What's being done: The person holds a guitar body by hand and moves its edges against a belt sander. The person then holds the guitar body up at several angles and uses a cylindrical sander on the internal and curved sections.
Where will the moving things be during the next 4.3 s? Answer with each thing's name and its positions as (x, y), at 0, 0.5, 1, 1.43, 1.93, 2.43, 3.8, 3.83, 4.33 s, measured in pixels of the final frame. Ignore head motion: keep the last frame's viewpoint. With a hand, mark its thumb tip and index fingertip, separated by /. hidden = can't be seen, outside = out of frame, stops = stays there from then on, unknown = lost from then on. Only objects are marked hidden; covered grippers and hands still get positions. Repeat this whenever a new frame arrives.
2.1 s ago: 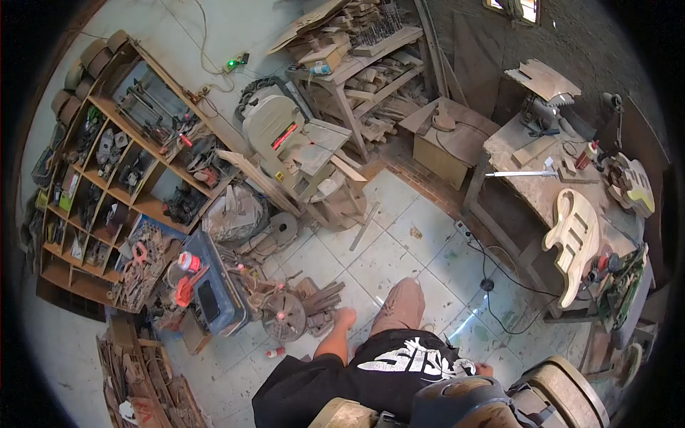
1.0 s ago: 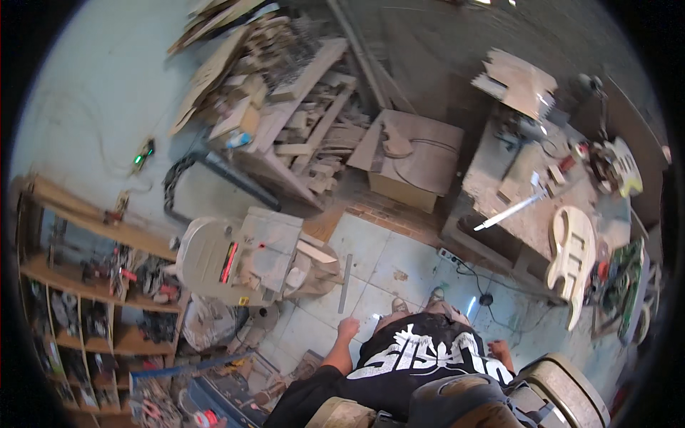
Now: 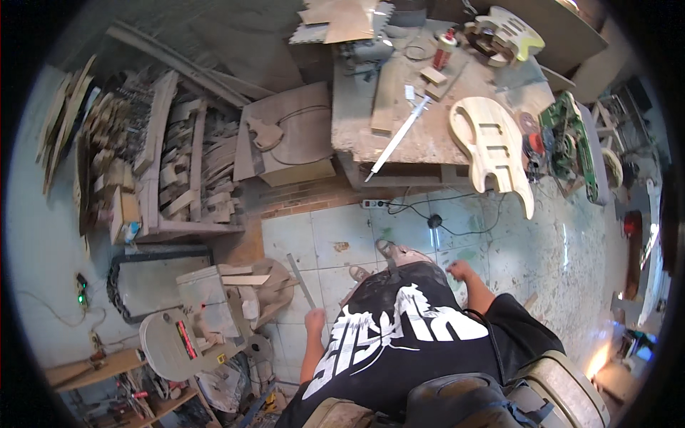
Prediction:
left hand: (321, 309)/(321, 313) (325, 298)/(327, 299) (324, 289)/(324, 293) (324, 286)/(324, 291) (327, 291)/(329, 292) (352, 328)/(352, 326) (484, 219)/(465, 184) (464, 210)/(452, 182) (469, 191)/(498, 172)
right hand: (445, 271)/(449, 270) (479, 192)/(468, 197) (478, 180)/(465, 189) (478, 173)/(467, 189) (490, 176)/(471, 184) (463, 215)/(458, 231) (507, 194)/(463, 196) (511, 196)/(466, 195) (540, 167)/(507, 148)

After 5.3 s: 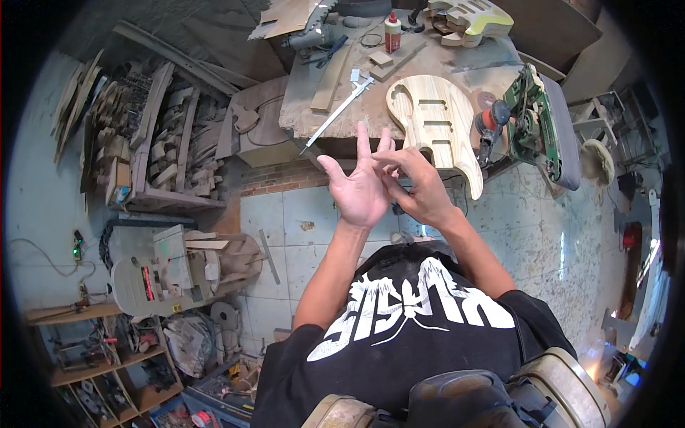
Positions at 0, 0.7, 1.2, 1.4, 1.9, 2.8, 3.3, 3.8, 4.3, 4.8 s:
left hand: (314, 159)/(366, 124) (314, 164)/(365, 129) (311, 162)/(362, 127) (309, 162)/(360, 126) (307, 170)/(354, 132) (282, 330)/(269, 284) (283, 319)/(284, 270) (304, 322)/(284, 263) unknown
right hand: (390, 181)/(379, 155) (388, 186)/(378, 164) (385, 187)/(374, 168) (384, 183)/(376, 163) (378, 188)/(368, 174) (322, 292)/(312, 296) (335, 300)/(324, 300) (342, 297)/(333, 289) (331, 304)/(321, 296) (339, 301)/(326, 293)

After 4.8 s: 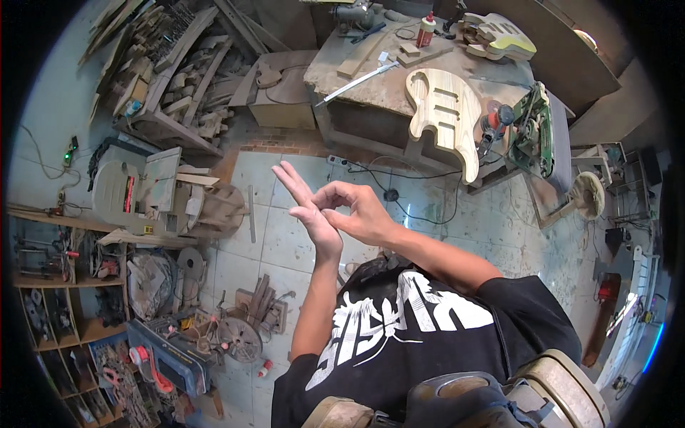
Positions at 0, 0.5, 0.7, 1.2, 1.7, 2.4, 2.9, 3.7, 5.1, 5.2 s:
unpainted wooden guitar body: (446, 110) (446, 110) (446, 110) (446, 110) (446, 110) (446, 110) (446, 115) (440, 124) (437, 64) (436, 65)
right hand: (328, 213)/(318, 201) (318, 210)/(304, 193) (319, 208)/(308, 194) (341, 208)/(331, 195) (337, 188)/(321, 150) (404, 75)/(396, 67) (462, 160)/(470, 162) (453, 180)/(474, 180) (475, 66)/(465, 70) (474, 67)/(465, 71)

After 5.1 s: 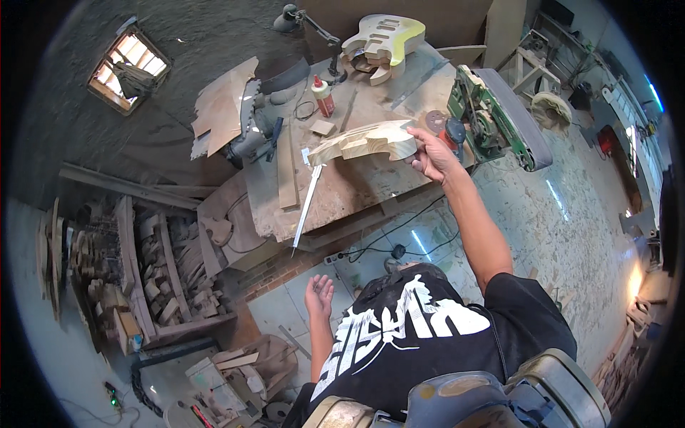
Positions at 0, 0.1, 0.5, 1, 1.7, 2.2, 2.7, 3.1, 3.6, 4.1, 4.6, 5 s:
unpainted wooden guitar body: (366, 139) (365, 140) (367, 141) (376, 162) (383, 161) (378, 145) (397, 147) (419, 146) (426, 146) (430, 150) (430, 147) (433, 144)
left hand: (310, 278)/(318, 275) (308, 278)/(317, 275) (311, 274)/(319, 272) (318, 268)/(327, 267) (353, 201)/(350, 200) (351, 171)/(331, 168) (384, 165)/(364, 146) (424, 172)/(413, 138) (414, 160)/(425, 123) (397, 132)/(418, 99) (401, 136)/(429, 114) (403, 127)/(429, 105)
right hand: (411, 125)/(400, 131) (410, 127)/(400, 132) (423, 135)/(410, 138) (426, 190)/(418, 197) (434, 197)/(434, 189) (435, 152)/(422, 154) (453, 179)/(444, 176) (444, 208)/(443, 198) (455, 209)/(448, 199) (457, 211)/(448, 202) (459, 207)/(449, 200) (458, 204)/(449, 201)

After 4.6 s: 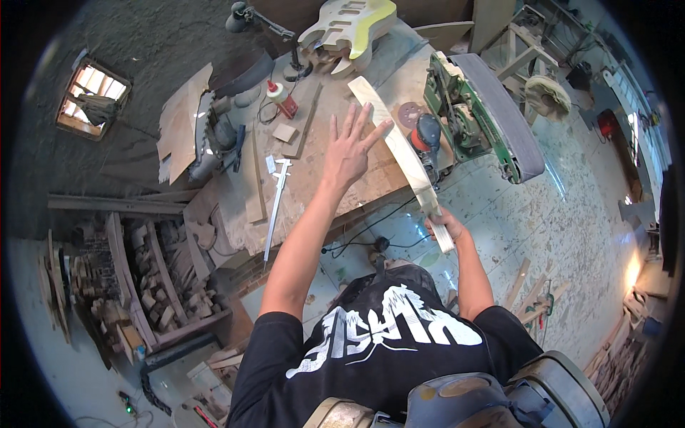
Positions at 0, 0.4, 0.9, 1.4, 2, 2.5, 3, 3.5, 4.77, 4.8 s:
unpainted wooden guitar body: (398, 152) (401, 148) (400, 153) (375, 164) (356, 261) (371, 307) (369, 306) (379, 306) (500, 276) (502, 273)
left hand: (358, 147)/(389, 120) (360, 137)/(389, 110) (360, 135)/(390, 108) (365, 140)/(354, 134) (338, 245)/(312, 217) (344, 299)/(369, 307) (326, 282)/(359, 295) (339, 271)/(367, 288) (465, 202)/(477, 206) (468, 199)/(480, 204)
right hand: (431, 218)/(423, 207) (430, 215)/(423, 208) (425, 213)/(419, 209) (416, 234)/(414, 216) (412, 332)/(405, 295) (425, 369)/(421, 355) (416, 360)/(414, 347) (419, 356)/(415, 345) (510, 352)/(521, 316) (512, 349)/(522, 314)

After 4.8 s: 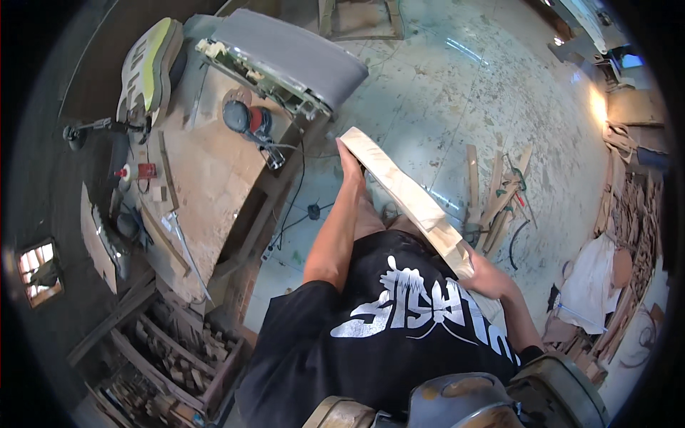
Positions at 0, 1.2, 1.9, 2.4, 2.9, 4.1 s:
unpainted wooden guitar body: (410, 199) (405, 176) (402, 168) (410, 170) (402, 171) (412, 173)
left hand: (337, 139)/(358, 134) (335, 121)/(353, 120) (331, 121)/(350, 119) (344, 121)/(364, 119) (327, 125)/(345, 121) (349, 122)/(366, 119)
right hand: (456, 284)/(456, 236) (441, 202)/(445, 180) (439, 191)/(441, 171) (451, 197)/(454, 174) (433, 187)/(437, 167) (458, 203)/(459, 180)

